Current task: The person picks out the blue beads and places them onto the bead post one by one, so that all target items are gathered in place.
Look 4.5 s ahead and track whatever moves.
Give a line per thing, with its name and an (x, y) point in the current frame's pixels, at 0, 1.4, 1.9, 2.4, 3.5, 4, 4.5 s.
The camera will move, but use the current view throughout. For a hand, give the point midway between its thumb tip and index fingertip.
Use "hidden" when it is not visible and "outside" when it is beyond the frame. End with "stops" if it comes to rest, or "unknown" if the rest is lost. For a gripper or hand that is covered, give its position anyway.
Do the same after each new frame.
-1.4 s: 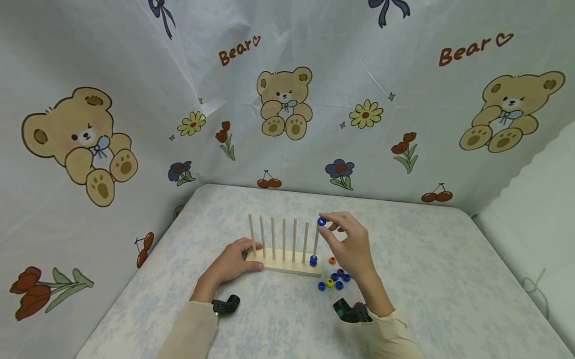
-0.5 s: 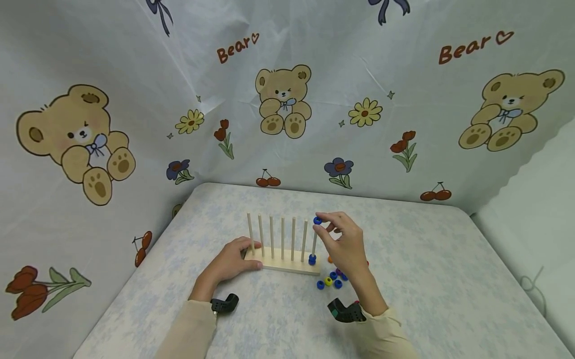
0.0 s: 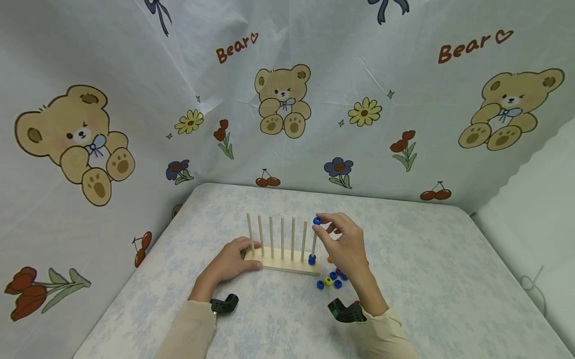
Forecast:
blue bead: (317, 221) hidden (313, 254) stops
right hand: (318, 223) (318, 227) (320, 226) (325, 222) (378, 219) (378, 234) (363, 257)

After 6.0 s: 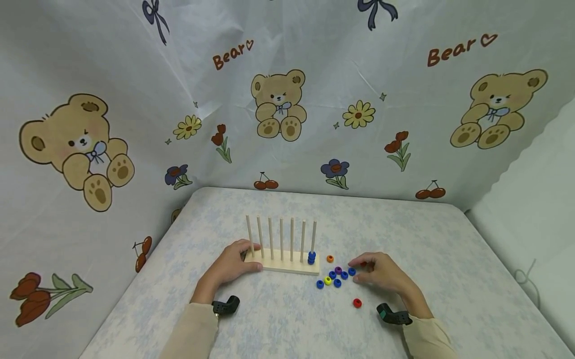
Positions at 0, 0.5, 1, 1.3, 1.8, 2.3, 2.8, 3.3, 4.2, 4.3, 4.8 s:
blue bead: (352, 271) (352, 271) (352, 271) (352, 272) (352, 271) (352, 270) (352, 265) (351, 260) (350, 245) (349, 244) (346, 234)
right hand: (355, 274) (355, 275) (355, 275) (355, 275) (355, 275) (354, 273) (355, 270) (355, 265) (352, 249) (351, 248) (348, 238)

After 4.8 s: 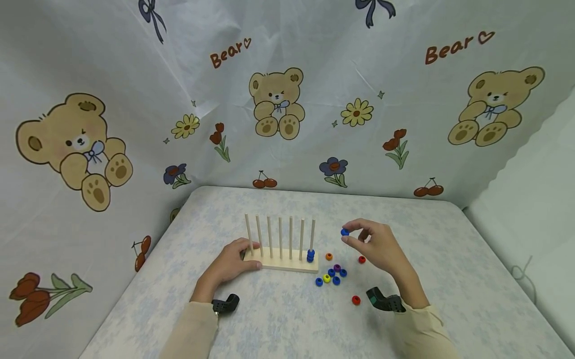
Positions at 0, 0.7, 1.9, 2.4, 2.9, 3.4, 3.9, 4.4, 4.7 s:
blue bead: (345, 232) (341, 221) (337, 214) (331, 214) (325, 214) (320, 216) (318, 218) stops
right hand: (347, 236) (343, 223) (338, 216) (332, 215) (326, 217) (322, 218) (319, 220) (316, 221) (314, 221)

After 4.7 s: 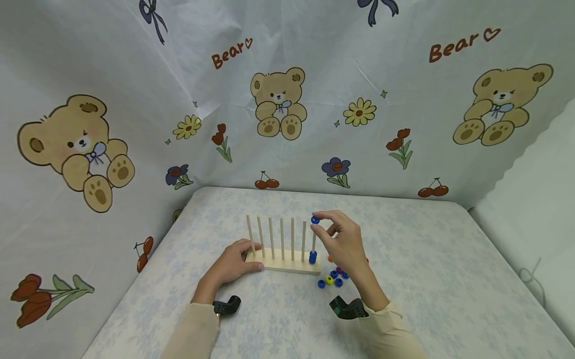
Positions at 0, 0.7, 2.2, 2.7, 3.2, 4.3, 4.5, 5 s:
blue bead: (315, 219) (316, 220) (316, 221) (315, 223) hidden (313, 249) stops
right hand: (316, 222) (317, 222) (316, 224) (316, 224) (316, 224) (338, 217) (341, 216) (347, 216)

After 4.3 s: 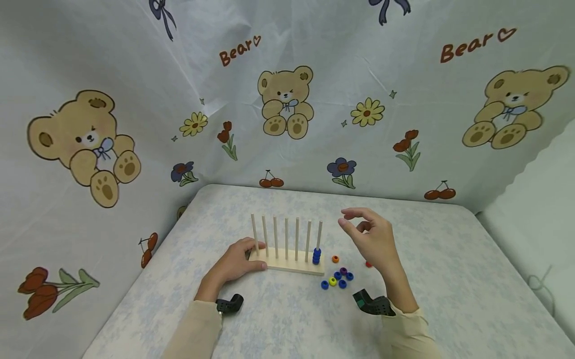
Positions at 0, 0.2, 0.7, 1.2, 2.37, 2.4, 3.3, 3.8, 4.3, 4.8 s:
right hand: (344, 218) (348, 218) (354, 217) (360, 221) (359, 251) (359, 252) (356, 268) (354, 274) (354, 277) (352, 280)

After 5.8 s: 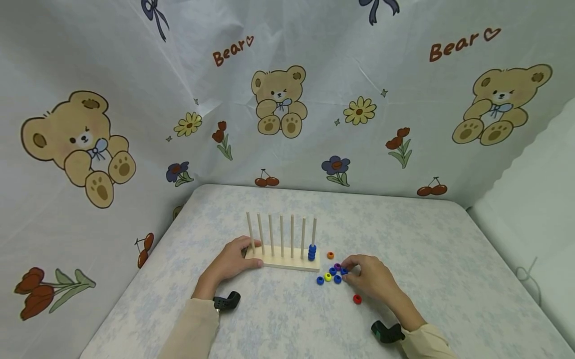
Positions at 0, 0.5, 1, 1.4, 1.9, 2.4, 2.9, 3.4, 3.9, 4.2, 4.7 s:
blue bead: (344, 271) (344, 271) (344, 270) (344, 266) (342, 258) (339, 254) (336, 246) (334, 239) (338, 231) (339, 226) (335, 218)
right hand: (346, 276) (346, 276) (346, 274) (345, 270) (344, 264) (341, 257) (338, 250) (336, 242) (341, 234) (342, 229) (337, 220)

